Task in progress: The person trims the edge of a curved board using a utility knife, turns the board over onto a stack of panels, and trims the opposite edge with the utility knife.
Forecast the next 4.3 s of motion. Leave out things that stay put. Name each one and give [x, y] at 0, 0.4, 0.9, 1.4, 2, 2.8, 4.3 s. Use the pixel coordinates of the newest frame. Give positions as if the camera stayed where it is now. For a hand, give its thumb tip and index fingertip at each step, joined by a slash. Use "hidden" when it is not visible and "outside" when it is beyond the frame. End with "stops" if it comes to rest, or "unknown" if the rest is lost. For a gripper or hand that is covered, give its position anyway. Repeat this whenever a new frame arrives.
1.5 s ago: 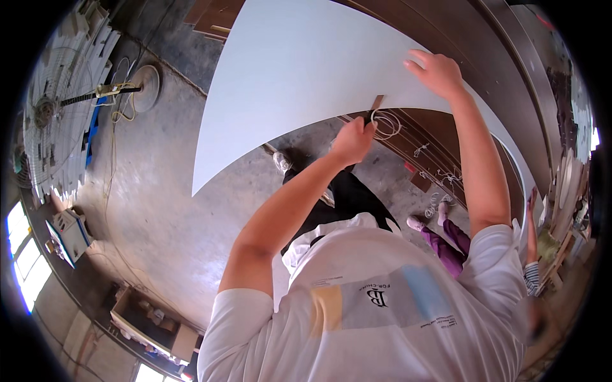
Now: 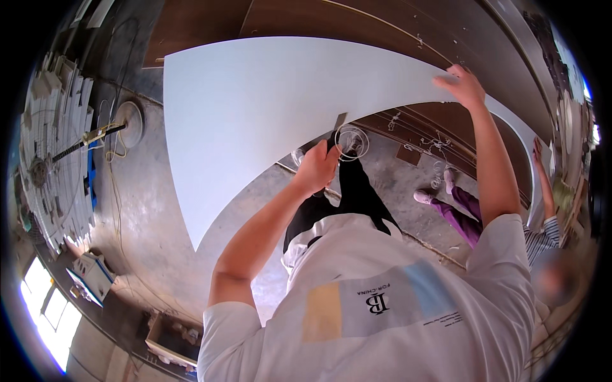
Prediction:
white curved board: [373, 78] [385, 77] [397, 97] [395, 98] [418, 99] [402, 119] [439, 125]
utility knife: [336, 132] [388, 114] [377, 130] [385, 128] [435, 117] [426, 140] [457, 142]
left hand: [339, 147]/[331, 161] [391, 126]/[382, 137] [381, 145]/[373, 158] [388, 141]/[380, 152] [439, 129]/[429, 139] [429, 154]/[418, 163] [458, 153]/[450, 161]
right hand: [435, 80]/[449, 72] [432, 80]/[447, 70] [460, 97]/[467, 89] [485, 110]/[491, 107] [485, 110]/[491, 108] [495, 128]/[503, 120] [493, 132]/[501, 126]

